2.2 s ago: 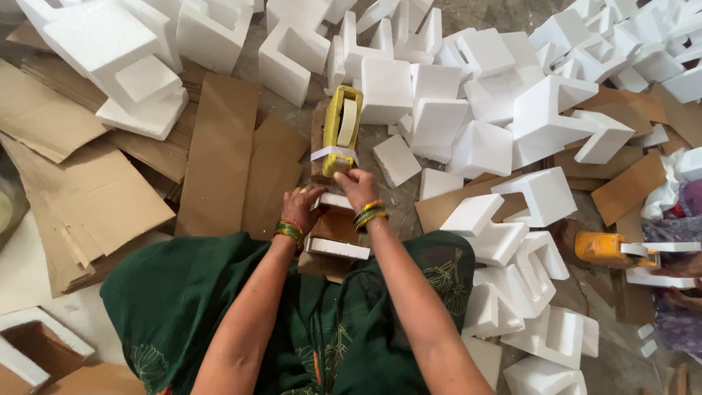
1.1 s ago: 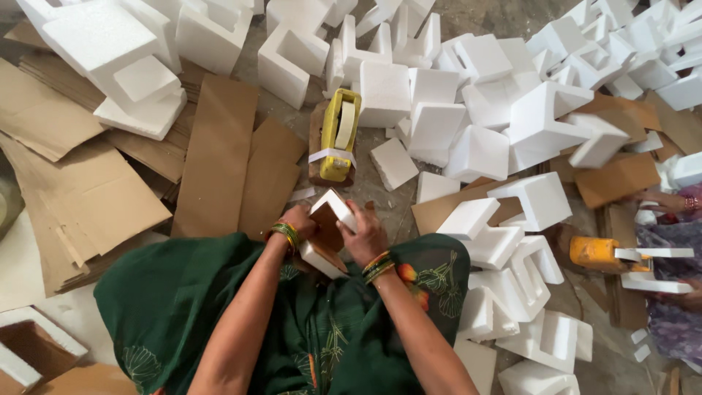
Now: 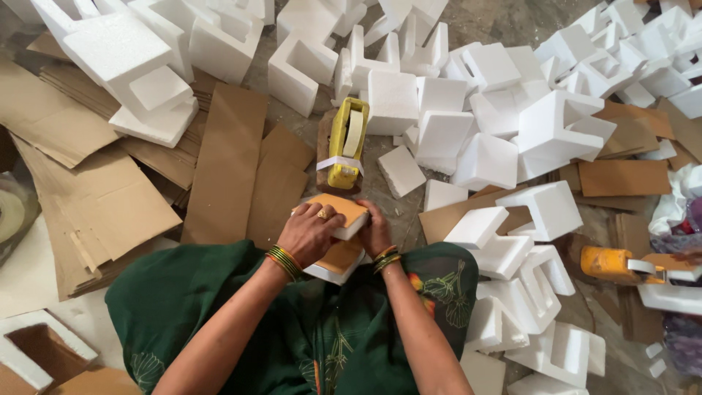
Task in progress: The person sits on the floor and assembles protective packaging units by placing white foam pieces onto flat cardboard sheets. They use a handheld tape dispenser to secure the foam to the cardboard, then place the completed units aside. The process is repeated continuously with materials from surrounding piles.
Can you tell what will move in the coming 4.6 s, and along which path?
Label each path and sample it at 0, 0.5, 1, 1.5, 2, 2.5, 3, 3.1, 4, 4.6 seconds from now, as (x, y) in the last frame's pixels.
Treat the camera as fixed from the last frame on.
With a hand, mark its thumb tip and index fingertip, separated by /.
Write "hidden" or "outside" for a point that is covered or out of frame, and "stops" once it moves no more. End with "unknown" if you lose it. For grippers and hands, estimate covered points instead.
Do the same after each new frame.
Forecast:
U-shaped foam piece lined with cardboard: (335, 236) (332, 237) (328, 233) (321, 231) (326, 232) (324, 236) (329, 236) (328, 235) (339, 240) (345, 238)
left hand: (338, 237)/(341, 220) (327, 225)/(328, 208) (329, 221)/(323, 204) (328, 219)/(333, 194) (330, 222)/(338, 206) (338, 225)/(335, 204) (340, 228)/(334, 205) (344, 226)/(333, 205) (343, 229)/(347, 204) (330, 222)/(337, 204)
right hand: (360, 220)/(360, 202) (336, 234)/(337, 224) (341, 225)/(356, 198) (328, 219)/(335, 201) (350, 161)/(351, 162) (339, 236)/(337, 230) (363, 209)/(358, 209) (357, 190)/(352, 197) (353, 225)/(357, 218) (360, 168)/(361, 170)

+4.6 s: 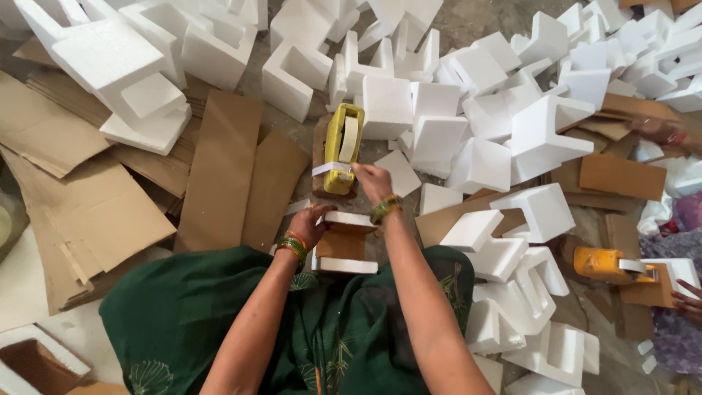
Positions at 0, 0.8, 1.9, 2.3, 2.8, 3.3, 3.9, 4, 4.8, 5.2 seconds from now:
U-shaped foam piece lined with cardboard: (344, 241) (346, 240) (345, 242) (342, 246) (331, 235) (328, 220) (329, 221) (325, 221) (329, 254) (326, 249)
left hand: (329, 226)/(335, 208) (324, 223)/(336, 206) (339, 227)/(339, 208) (328, 232)/(328, 214) (323, 251)/(311, 246) (314, 237)/(290, 217) (311, 235)/(299, 220) (311, 240)/(303, 231) (311, 270)/(299, 251) (307, 269)/(286, 245)
right hand: (357, 171)/(358, 173) (334, 245)/(333, 242) (336, 208)/(344, 208) (332, 230)/(332, 214) (345, 164)/(350, 165) (316, 282)/(317, 275) (321, 260)/(322, 256) (324, 252)/(327, 248) (353, 215)/(348, 217) (329, 194)/(328, 199)

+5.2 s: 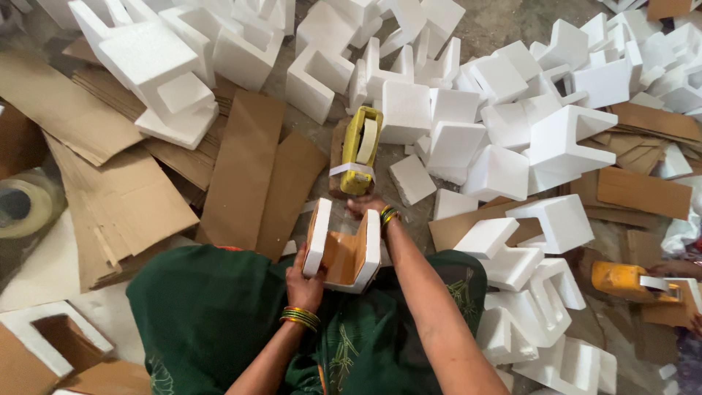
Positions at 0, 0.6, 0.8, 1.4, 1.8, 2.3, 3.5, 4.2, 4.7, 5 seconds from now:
U-shaped foam piece lined with cardboard: (342, 250) (378, 321) (383, 337) (395, 351) (393, 349) (391, 345) hidden hidden hidden hidden
white U-shaped foam piece: (156, 68) (156, 68) (156, 68) (156, 68) (156, 68) (156, 68) (156, 68) (128, 87) (280, 186) (309, 220)
left hand: (323, 268)/(303, 244) (348, 315)/(378, 329) (360, 336)/(391, 358) (376, 364)/(397, 382) (379, 363)/(401, 382) (385, 364)/(402, 381) (152, 108)/(139, 90) (134, 134)/(117, 125) (248, 190)/(248, 179) (283, 215)/(284, 205)
right hand: (347, 197)/(345, 202) (409, 244)/(394, 247) (408, 286)/(396, 288) (385, 304)/(371, 283) (394, 260)/(370, 276) (372, 298)/(357, 271) (378, 252)/(377, 246) (241, 220)/(272, 186) (347, 193)/(311, 193) (342, 240)/(356, 199)

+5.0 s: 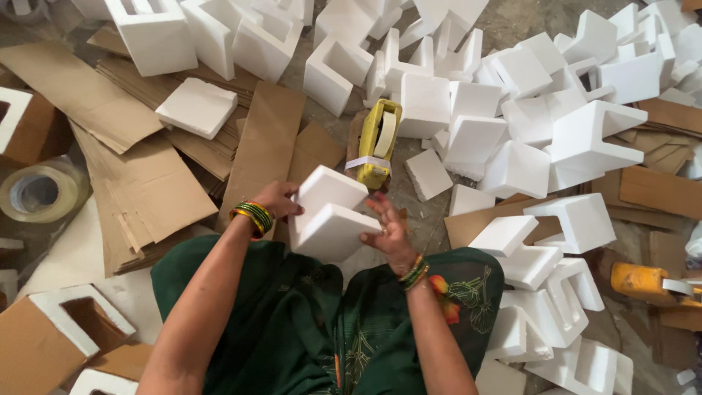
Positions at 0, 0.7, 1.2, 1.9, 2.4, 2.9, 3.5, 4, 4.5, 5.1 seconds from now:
white U-shaped foam piece: (329, 214) (433, 213) (548, 222) (372, 213) (372, 213) (361, 227) (358, 241) (361, 238) (354, 229) (364, 199)
long brown cardboard strip: (263, 148) (275, 120) (377, 231) (402, 212) (409, 215) (391, 214) (385, 214) (394, 222) (378, 234) (355, 250)
left hand: (303, 209)/(303, 198) (286, 162)/(219, 131) (336, 265)/(352, 212) (326, 245)/(333, 199) (327, 223)/(317, 188) (349, 243)/(350, 236) (345, 268)/(341, 263) (343, 256)/(338, 258) (352, 261)/(346, 253) (368, 232)/(359, 225)
right hand: (362, 236)/(377, 195) (436, 244)/(453, 232) (479, 255)/(510, 263) (345, 231)/(361, 218) (343, 227)/(356, 215) (335, 267)/(342, 258) (393, 202)/(408, 188) (412, 215)/(415, 211) (364, 221)/(369, 209) (390, 212)/(397, 202)

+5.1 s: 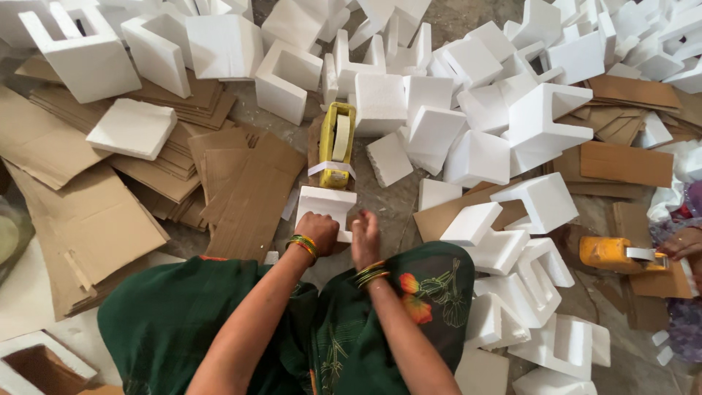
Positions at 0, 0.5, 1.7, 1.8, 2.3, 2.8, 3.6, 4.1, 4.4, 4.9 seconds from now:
orange-brown cardboard sheet: hidden hidden hidden hidden hidden hidden (314, 217) (327, 198) (331, 198) (334, 198)
left hand: (337, 242)/(327, 236) (309, 193)/(280, 173) (343, 230)/(330, 231) (344, 230)/(331, 232) (335, 234)/(330, 226) (262, 211)/(237, 191) (293, 217)/(301, 205) (311, 219)/(307, 194) (316, 219)/(306, 201) (316, 201)/(302, 205)
right hand: (357, 219)/(364, 207) (350, 224)/(364, 194) (406, 213)/(418, 192) (421, 225)/(426, 209) (335, 232)/(336, 216) (323, 250)/(321, 222) (326, 251)/(324, 230) (336, 232)/(334, 218) (349, 204)/(347, 213) (349, 201)/(348, 206)

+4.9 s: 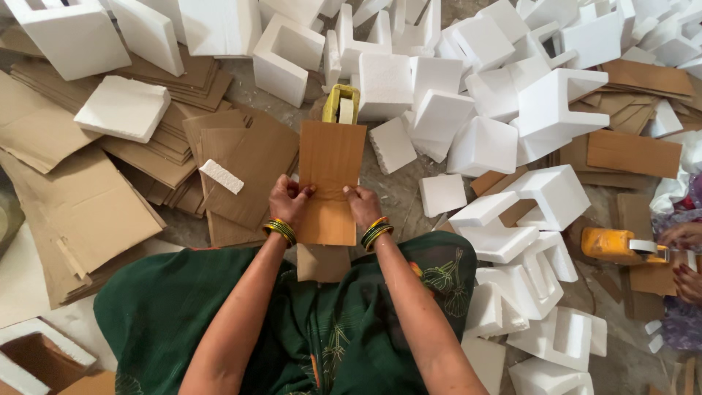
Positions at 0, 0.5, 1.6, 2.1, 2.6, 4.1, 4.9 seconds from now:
orange-brown cardboard sheet: (330, 184) (328, 186) (335, 206) (334, 207) (329, 205) (323, 209) (319, 211)
left hand: (311, 187)/(297, 191) (311, 185)/(319, 193) (314, 211)/(315, 207) (311, 200)/(303, 192) (317, 196)/(301, 183) (309, 177)/(309, 177) (302, 172)/(304, 180)
right hand: (345, 188)/(344, 192) (347, 187)/(341, 193) (344, 206)/(351, 208) (340, 201)/(353, 206) (345, 211)/(345, 209) (334, 196)/(352, 162) (334, 198)/(348, 175)

